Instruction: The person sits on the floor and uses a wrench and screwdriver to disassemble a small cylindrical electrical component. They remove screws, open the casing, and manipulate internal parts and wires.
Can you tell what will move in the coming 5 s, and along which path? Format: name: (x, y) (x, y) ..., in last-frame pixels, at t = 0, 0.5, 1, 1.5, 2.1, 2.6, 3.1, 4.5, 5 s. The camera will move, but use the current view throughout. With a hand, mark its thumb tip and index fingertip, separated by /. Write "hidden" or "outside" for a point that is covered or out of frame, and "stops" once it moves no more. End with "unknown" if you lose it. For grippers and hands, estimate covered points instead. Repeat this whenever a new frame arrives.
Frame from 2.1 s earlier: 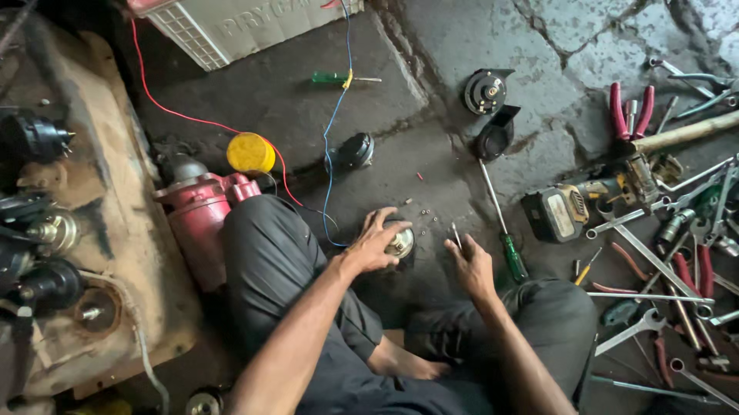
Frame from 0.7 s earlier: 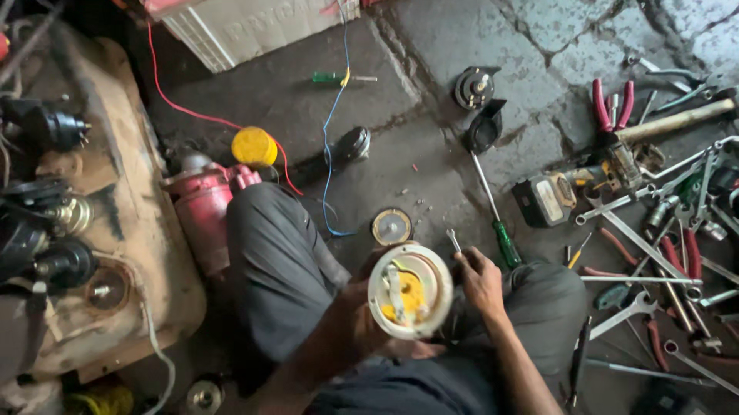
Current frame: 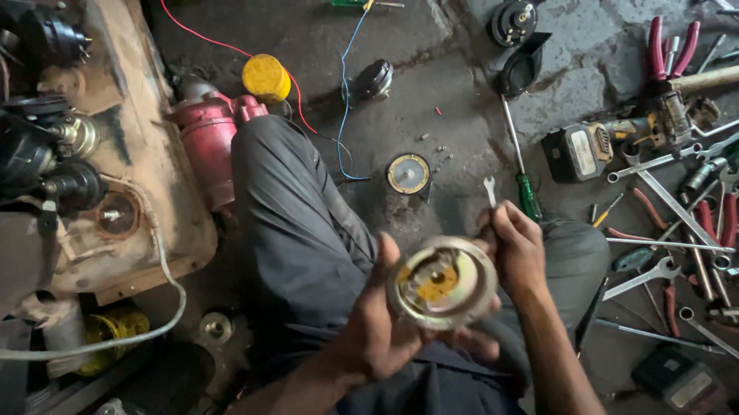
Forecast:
round metal horn housing: (442, 284) (419, 296) (389, 327) (384, 337) (375, 333) (381, 330) (362, 301) (354, 235) (411, 225)
small silver wrench: (491, 196) (421, 296) (384, 313) (367, 320) (375, 307) (380, 312) (371, 300) hidden hidden
left hand: (389, 239)/(469, 261) (399, 256)/(441, 264) (373, 284)/(416, 296) (368, 288)/(401, 302) (364, 287)/(395, 297) (390, 312)/(399, 302) (347, 258)/(375, 264) (374, 236)/(387, 200) (415, 212)/(423, 213)
right hand: (496, 212)/(485, 227) (452, 303)/(460, 290) (422, 315)/(427, 301) (396, 309)/(397, 288) (397, 369)/(378, 266) (389, 375)/(395, 270) (398, 348)/(390, 277) (351, 279)/(357, 239) (450, 246)/(437, 249)

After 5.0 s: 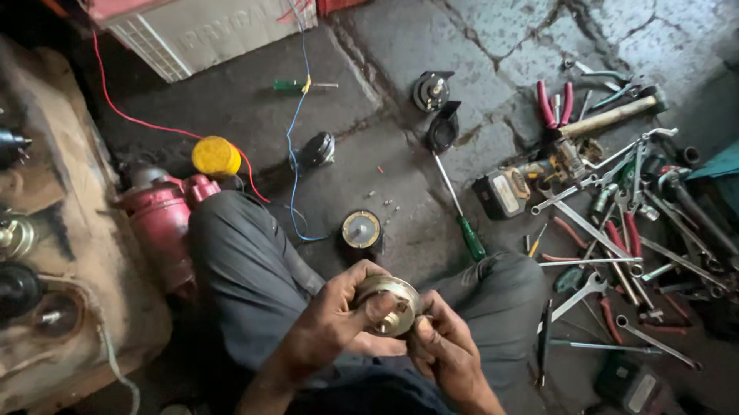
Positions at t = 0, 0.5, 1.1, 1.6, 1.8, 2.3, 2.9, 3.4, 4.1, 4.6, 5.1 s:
round metal horn housing: (387, 307) (363, 323) (386, 256) (391, 274) (391, 279) stops
long green-handled screwdriver with steel shaft: (458, 209) (458, 209) (465, 195) (464, 234) (466, 299) (456, 319) (452, 316) (458, 313) (453, 277) (452, 292) (453, 288)
left hand: (391, 300)/(397, 295) (336, 315)/(369, 301) (386, 244)/(393, 244) (401, 265)/(395, 261) (401, 271)/(395, 269) (392, 275)/(394, 272) (392, 272)/(392, 268) (393, 271)/(392, 267) (393, 270)/(392, 265) (391, 272)/(385, 266) (392, 271)/(385, 264)
right hand: (425, 319)/(414, 322) (404, 320)/(402, 335) (476, 227)/(487, 214) (494, 283)/(494, 254) (494, 355)/(496, 317) (486, 377)/(486, 335) (483, 365)/(486, 332) (489, 354)/(492, 334) (485, 319)/(488, 297) (479, 326)/(484, 312) (481, 319)/(486, 309)

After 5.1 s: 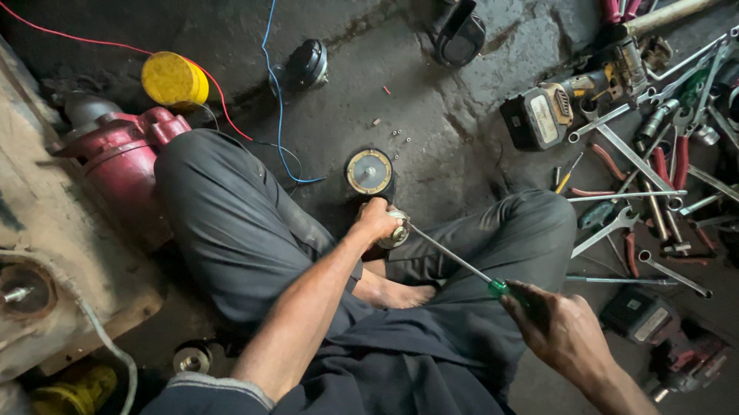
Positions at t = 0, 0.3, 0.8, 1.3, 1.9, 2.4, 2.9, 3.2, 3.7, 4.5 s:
long green-handled screwdriver with steel shaft: (476, 272) (469, 260) (453, 219) (451, 206) (473, 209) (514, 191) (438, 127) (432, 120) (430, 119) (432, 126)
left hand: (400, 222)/(392, 213) (397, 221)/(389, 211) (395, 217)/(385, 209) (394, 214)/(384, 208) (395, 216)/(384, 212) (395, 211)/(385, 207) (385, 201)/(377, 200) stops
right hand: (504, 301)/(508, 286) (498, 289)/(507, 285) (493, 257)/(496, 251) (490, 250)/(495, 244) (502, 257)/(497, 244) (521, 273)/(486, 227) (494, 239)/(463, 204) (489, 244)/(463, 208) (489, 241)/(464, 204) (476, 229)/(474, 226)

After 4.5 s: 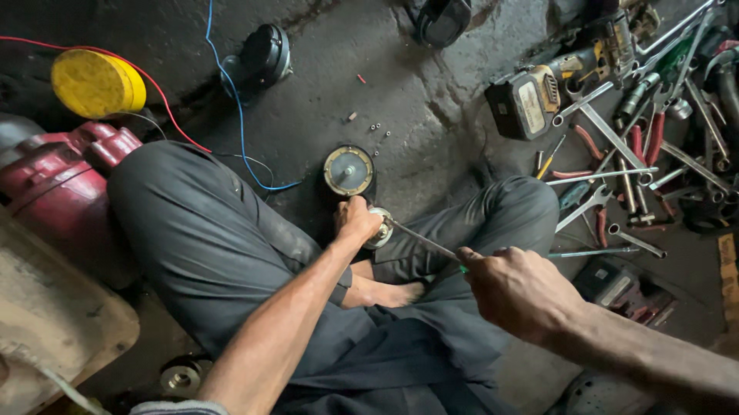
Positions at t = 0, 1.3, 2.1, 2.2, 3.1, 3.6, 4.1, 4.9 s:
round metal horn housing: (378, 228) (378, 227) (383, 230) (384, 230) (530, 284) (562, 355) outside (430, 394)
small silver wrench: hidden hidden hidden hidden hidden (535, 264) (500, 313) (500, 313)
long green-handled screwdriver with steel shaft: (453, 256) (440, 257) (465, 276) (464, 278) outside stops
thin grey wire lead: (260, 163) (260, 163) (260, 163) (260, 163) (260, 163) (260, 163) (260, 163) (323, 167)
left hand: (374, 215)/(367, 210) (375, 213)/(366, 208) (380, 217)/(370, 213) (385, 219)/(371, 210) (520, 280)/(515, 263) (556, 353)/(578, 326) outside/(606, 394) (376, 392)/(413, 331)
right hand: (474, 275)/(470, 266) (465, 283)/(451, 257) (473, 291)/(471, 269) (478, 295)/(475, 271) (565, 258)/(549, 226) (595, 296)/(557, 264) (517, 219)/(506, 215) (245, 129)/(249, 114)

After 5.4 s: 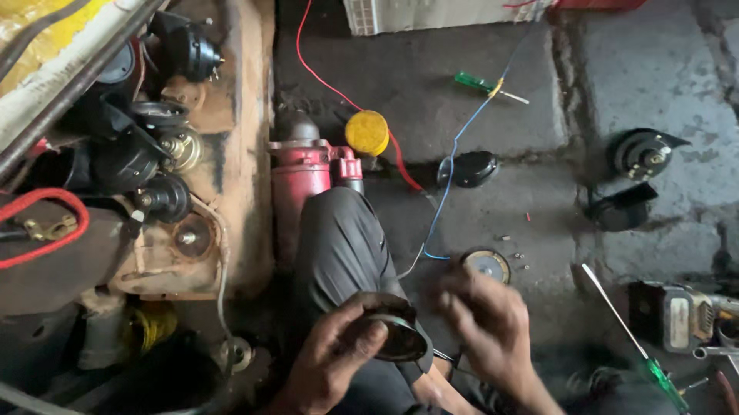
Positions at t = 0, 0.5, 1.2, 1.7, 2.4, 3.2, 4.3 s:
round metal horn housing: (390, 334) (421, 401) (400, 384) (361, 376) (293, 333) (439, 399) (429, 402)
thin grey wire lead: (423, 240) (449, 263) (460, 267) (448, 267) (396, 269) (467, 260) (460, 262)
blue wire with yellow tape: (456, 143) (456, 143) (456, 143) (456, 143) (433, 152) (583, 231) (575, 237)
left hand: (381, 327)/(404, 308) (422, 407)/(430, 361) (398, 387)/(411, 359) (327, 358)/(353, 340) (303, 295)/(328, 292) (425, 360)/(440, 354) (415, 366)/(429, 357)
right hand: (444, 297)/(440, 289) (458, 367)/(454, 358) (472, 325)/(463, 317) (460, 276)/(459, 259) (452, 270)/(470, 263) (516, 400)/(519, 386) (505, 405)/(499, 383)

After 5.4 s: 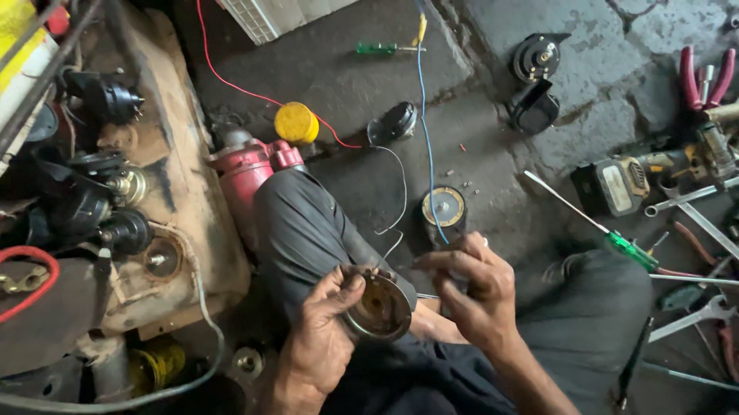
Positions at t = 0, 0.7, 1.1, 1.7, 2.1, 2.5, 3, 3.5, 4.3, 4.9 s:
round metal horn housing: (378, 305) (376, 308) (376, 308) (380, 308) (380, 308) (380, 308) (378, 308) (398, 336) (426, 347) (431, 335)
blue wire with yellow tape: (423, 118) (412, 120) (411, 119) (413, 120) (399, 122) (409, 122) (422, 107) (438, 89) stops
left hand: (355, 279)/(366, 270) (356, 282)/(363, 272) (356, 279)/(366, 273) (359, 281)/(370, 274) (361, 281)/(375, 276) (360, 282)/(371, 275) (356, 282)/(378, 280) (376, 280)/(380, 238) (434, 361)/(445, 346) (441, 350)/(447, 335)
right hand: (435, 276)/(421, 260) (430, 281)/(418, 269) (434, 285)/(423, 269) (434, 283)/(423, 269) (440, 284)/(429, 272) (441, 291)/(431, 278) (451, 271)/(450, 232) (416, 342)/(418, 314) (625, 286)/(622, 297) (737, 364)/(707, 358)

